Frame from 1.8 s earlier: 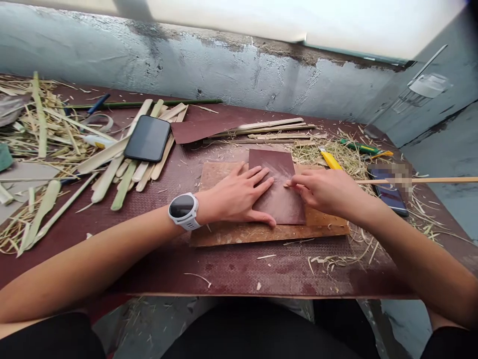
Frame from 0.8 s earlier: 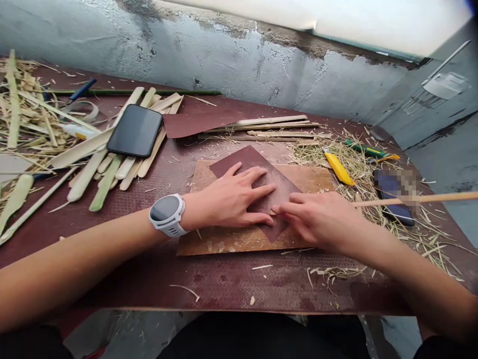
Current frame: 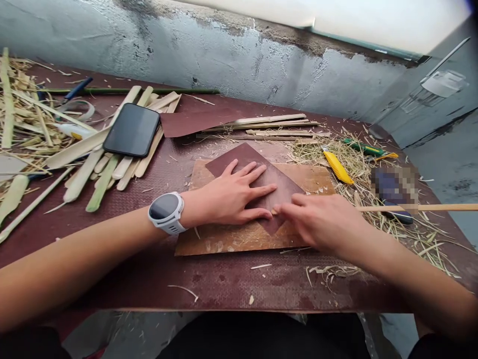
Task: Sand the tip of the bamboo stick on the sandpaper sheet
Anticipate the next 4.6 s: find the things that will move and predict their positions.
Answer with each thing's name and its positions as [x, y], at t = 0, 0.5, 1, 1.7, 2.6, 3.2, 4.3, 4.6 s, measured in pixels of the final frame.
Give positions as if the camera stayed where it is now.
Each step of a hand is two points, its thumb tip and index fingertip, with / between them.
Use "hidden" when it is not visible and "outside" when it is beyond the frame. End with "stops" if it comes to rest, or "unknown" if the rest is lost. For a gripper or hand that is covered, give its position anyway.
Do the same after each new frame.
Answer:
long thin bamboo stick: [376, 208] [383, 197] [375, 205] [380, 199] [384, 192] [378, 202] [381, 206] [376, 230]
dusty reddish-brown sandpaper sheet: [255, 185] [247, 174] stops
left hand: [270, 217]/[276, 187] [268, 216]/[268, 172] [268, 207]/[268, 173] stops
right hand: [296, 215]/[284, 213] [300, 195]/[290, 192] [291, 207]/[281, 206] [293, 197]/[283, 193] [291, 193]/[285, 190] [287, 198]/[280, 195] [294, 197]/[285, 195] [290, 205]/[280, 202]

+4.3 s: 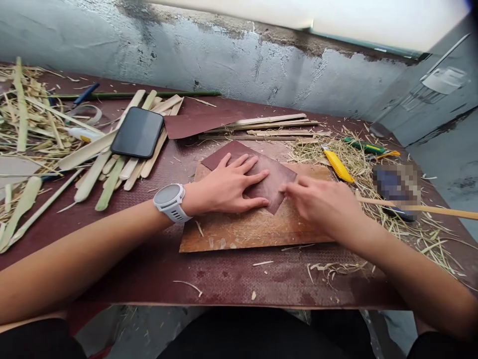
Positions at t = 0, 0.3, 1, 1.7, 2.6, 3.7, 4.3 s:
long thin bamboo stick: [381, 202] [376, 226] [388, 196] [358, 178] [370, 186] [363, 212] [372, 194]
dusty reddish-brown sandpaper sheet: [249, 175] [250, 175] [248, 174] [249, 175] [259, 176] stops
left hand: [268, 205]/[269, 172] [268, 205]/[270, 172] [269, 205]/[270, 172] [263, 207]/[270, 174] [258, 220]/[271, 188] [256, 219]/[269, 187] [257, 220]/[269, 177]
right hand: [295, 195]/[286, 193] [291, 203]/[281, 200] [294, 178]/[290, 178] [287, 187]/[270, 179] [290, 205]/[281, 206] [281, 220]/[263, 210] [290, 194]/[270, 186]

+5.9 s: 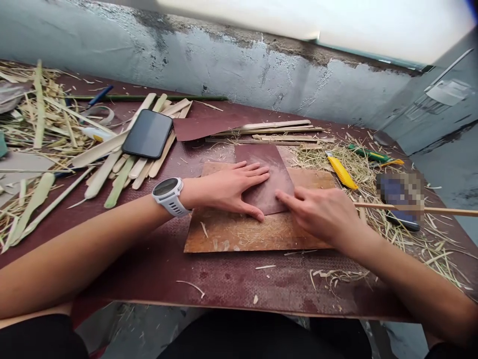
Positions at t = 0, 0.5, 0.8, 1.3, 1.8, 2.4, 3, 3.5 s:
long thin bamboo stick: [379, 206] [378, 205] [374, 223] [385, 205] [383, 210] [384, 207] [375, 214] [377, 206]
dusty reddish-brown sandpaper sheet: [264, 179] [265, 177] [264, 177] [251, 171] [242, 172] stops
left hand: [262, 220]/[271, 174] [265, 220]/[271, 173] [269, 220]/[270, 172] [274, 210]/[262, 169] [273, 205]/[260, 164] [271, 200]/[264, 166] stops
right hand: [295, 205]/[278, 194] [291, 207]/[276, 198] [283, 222]/[273, 212] [289, 191]/[284, 185] [287, 195]/[281, 189] [289, 187]/[284, 180] [285, 198]/[274, 188] [285, 197]/[276, 188]

